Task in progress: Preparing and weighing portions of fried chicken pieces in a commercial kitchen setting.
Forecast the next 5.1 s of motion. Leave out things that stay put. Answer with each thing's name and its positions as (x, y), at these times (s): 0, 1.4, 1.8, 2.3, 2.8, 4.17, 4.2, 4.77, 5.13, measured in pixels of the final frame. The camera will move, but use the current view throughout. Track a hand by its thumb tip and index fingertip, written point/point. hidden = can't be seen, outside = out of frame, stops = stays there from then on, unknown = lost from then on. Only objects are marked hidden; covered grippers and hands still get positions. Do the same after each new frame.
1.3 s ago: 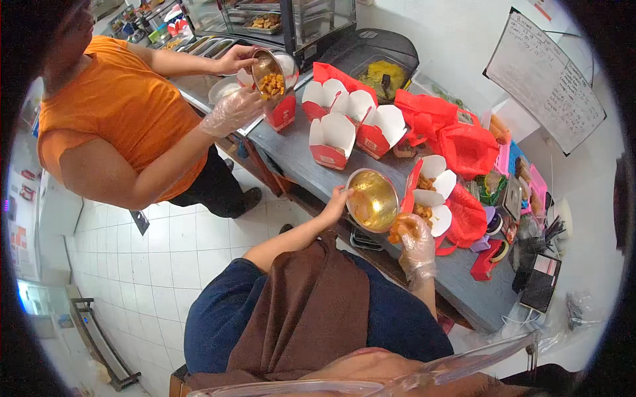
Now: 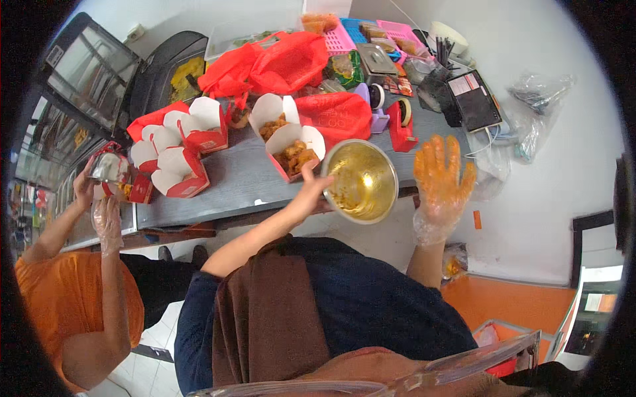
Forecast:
steel mixing bowl: (360, 182) (390, 163) (352, 231) (209, 330) (164, 385) (68, 250) (68, 246) (50, 234) (48, 232)
sauce-stained clear plastic bag: (442, 179) (435, 176) (387, 201) (196, 319) (159, 383) (78, 253) (78, 250) (85, 226) (88, 226)
left hand: (333, 176)/(317, 163) (367, 166)/(358, 164) (333, 219)/(331, 209) (212, 323)/(209, 312) (180, 384)/(181, 380) (77, 248)/(80, 243) (76, 244)/(80, 239) (71, 245)/(66, 235) (70, 238)/(68, 236)
right hand: (472, 167)/(453, 141) (447, 161)/(436, 146) (388, 192)/(375, 175) (183, 318)/(179, 316) (154, 385)/(154, 385) (75, 247)/(75, 243) (75, 243)/(76, 239) (83, 214)/(82, 212) (86, 212)/(86, 210)

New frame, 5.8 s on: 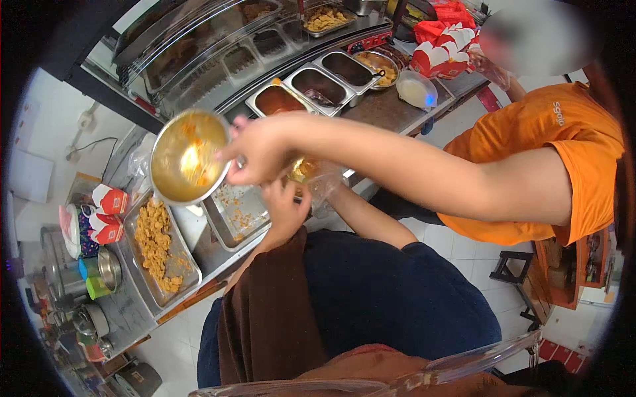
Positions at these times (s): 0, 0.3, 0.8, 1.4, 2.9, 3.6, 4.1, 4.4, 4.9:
left hand: (313, 187)/(308, 182) (321, 181)/(311, 163) (307, 183)/(300, 170) (301, 162)/(279, 148) (281, 181)/(266, 157) (261, 178)/(250, 154) (180, 208)/(212, 178) (193, 205)/(223, 177) (291, 190)/(278, 176)
right hand: (240, 140)/(254, 143) (193, 187)/(202, 184) (205, 185)/(204, 191) (295, 165)/(297, 152) (319, 188)/(317, 183) (363, 191)/(362, 181) (393, 195)/(394, 186) (387, 177)/(388, 169) (358, 152)/(357, 145)

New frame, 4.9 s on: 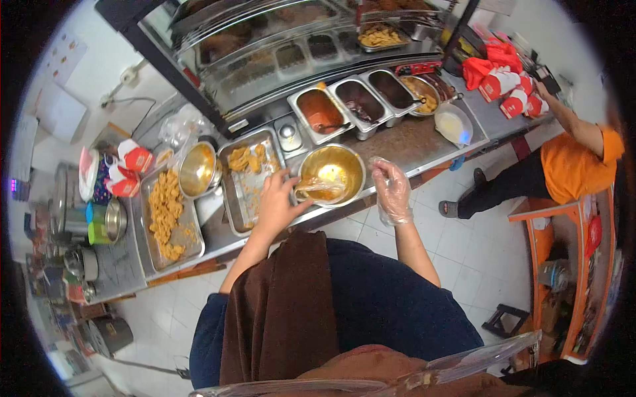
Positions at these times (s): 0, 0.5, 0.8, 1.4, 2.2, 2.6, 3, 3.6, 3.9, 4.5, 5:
steel mixing bowl: (331, 176) (331, 176) (331, 176) (331, 176) (331, 176) (329, 176) (346, 151) (195, 213) (155, 266) (126, 338) (118, 341)
sauce-stained clear plastic bag: (321, 188) (324, 190) (323, 191) (308, 188) (296, 197) (320, 182) (339, 153) (198, 205) (160, 258) (132, 337) (122, 339)
left hand: (306, 196)/(297, 181) (302, 194)/(300, 188) (301, 194)/(298, 190) (284, 190)/(281, 186) (282, 208)/(270, 200) (264, 230)/(250, 226) (231, 339)/(225, 340) outside (192, 381)/(195, 371) (239, 383)/(245, 384) (162, 384)/(166, 385)
right hand: (376, 172)/(377, 165) (385, 164)/(378, 158) (367, 178)/(371, 176) (436, 167)/(439, 165) (417, 171)/(419, 167) (362, 172)/(366, 171) (385, 148)/(387, 147) (224, 202)/(226, 199) (165, 257)/(165, 253) (126, 332)/(125, 329) (116, 336)/(116, 334)

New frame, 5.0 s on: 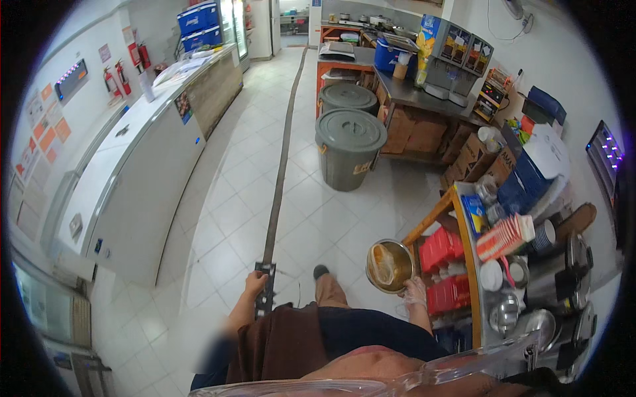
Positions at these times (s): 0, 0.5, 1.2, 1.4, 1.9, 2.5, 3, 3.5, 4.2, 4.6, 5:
steel mixing bowl: (390, 266) (339, 143) (338, 100) (341, 80) (349, 56) (348, 66) (347, 67) (341, 61) (306, 116) (310, 163) (339, 225)
sauce-stained clear plastic bag: (383, 264) (333, 146) (335, 100) (342, 80) (352, 57) (350, 67) (350, 68) (345, 62) (309, 120) (311, 169) (339, 235)
digital scale with pink keypad: (338, 50) (338, 50) (338, 50) (338, 50) (338, 50) (340, 57) (339, 61) (335, 55) (329, 102) (336, 154) (366, 220)
right hand: (404, 281)/(406, 279) (353, 149)/(355, 149) (341, 102)/(344, 103) (344, 82)/(345, 83) (350, 53)/(353, 55) (342, 69)/(339, 73) (345, 78)/(343, 82) (339, 70)/(338, 75) (297, 122)/(309, 129) (287, 180)/(292, 196) (312, 263)/(316, 273)

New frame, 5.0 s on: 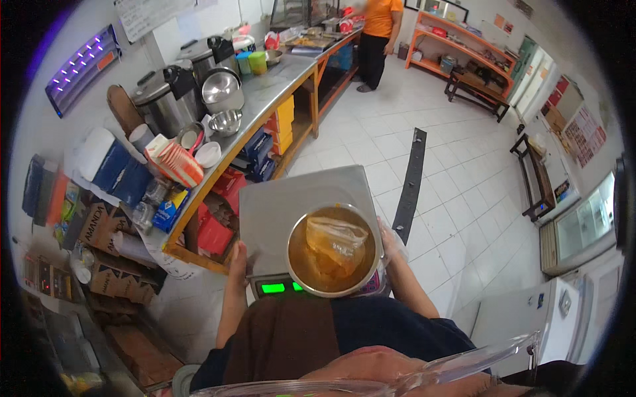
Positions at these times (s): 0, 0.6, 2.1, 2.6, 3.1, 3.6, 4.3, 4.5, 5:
steel mixing bowl: (333, 250) (327, 104) (295, 57) (296, 46) stops
sauce-stained clear plastic bag: (336, 243) (328, 105) (294, 60) (294, 49) stops
digital scale with pink keypad: (310, 234) (309, 108) (286, 78) (289, 70) stops
handful of fried chicken pieces: hidden hidden hidden hidden hidden hidden (317, 53) (313, 52) (309, 42)
left hand: (238, 242)/(246, 236) (266, 110)/(264, 121) (269, 80)/(262, 98) (264, 81)/(260, 95) (301, 92)/(298, 94) (330, 155)/(329, 159) (328, 137)/(326, 140) (330, 127)/(329, 131) (303, 44)/(299, 42)
right hand: (376, 215)/(368, 220) (352, 96)/(345, 104) (296, 68)/(294, 76) (303, 64)/(300, 67) (310, 66)/(307, 67) (311, 68)/(308, 68) (316, 52)/(309, 50) (315, 55)/(310, 54) (308, 44)/(307, 44)

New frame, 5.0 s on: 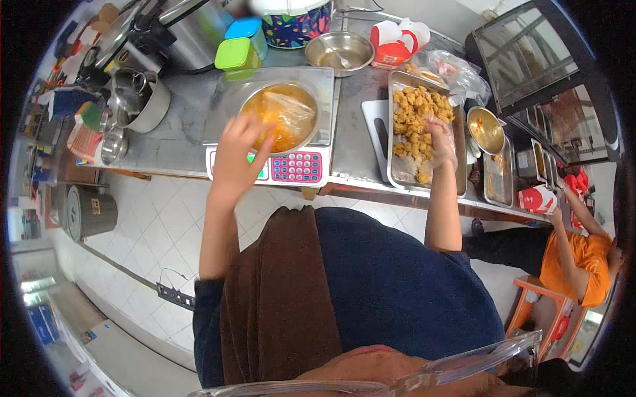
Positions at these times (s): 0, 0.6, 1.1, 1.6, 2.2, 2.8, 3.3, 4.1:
sauce-stained clear plastic bag: (288, 114) (263, 115) (258, 111) (259, 101) (262, 98) (252, 99) (249, 99) (256, 94)
handful of fried chicken pieces: (431, 125) (298, 71) (280, 133) (280, 133) (280, 133) (280, 133) hidden hidden
handful of fried chicken pieces: hidden hidden hidden (411, 150) (416, 139) (403, 116) (277, 118) (279, 99)
handful of fried chicken pieces: hidden hidden hidden hidden hidden hidden (421, 177) (421, 164)
left hand: (269, 139)/(272, 124) (243, 98)/(239, 91) (243, 90)/(240, 84) (241, 84)/(238, 78) (242, 81)/(239, 76) (236, 81)/(233, 75) (233, 85)/(229, 81) (238, 69)/(233, 65)
right hand: (428, 125)/(427, 123) (290, 73)/(290, 66) (324, 79)/(321, 75) (399, 163)/(409, 143) (409, 143)/(419, 134) (402, 118)/(403, 115) (271, 128)/(280, 109) (412, 168)/(422, 159)

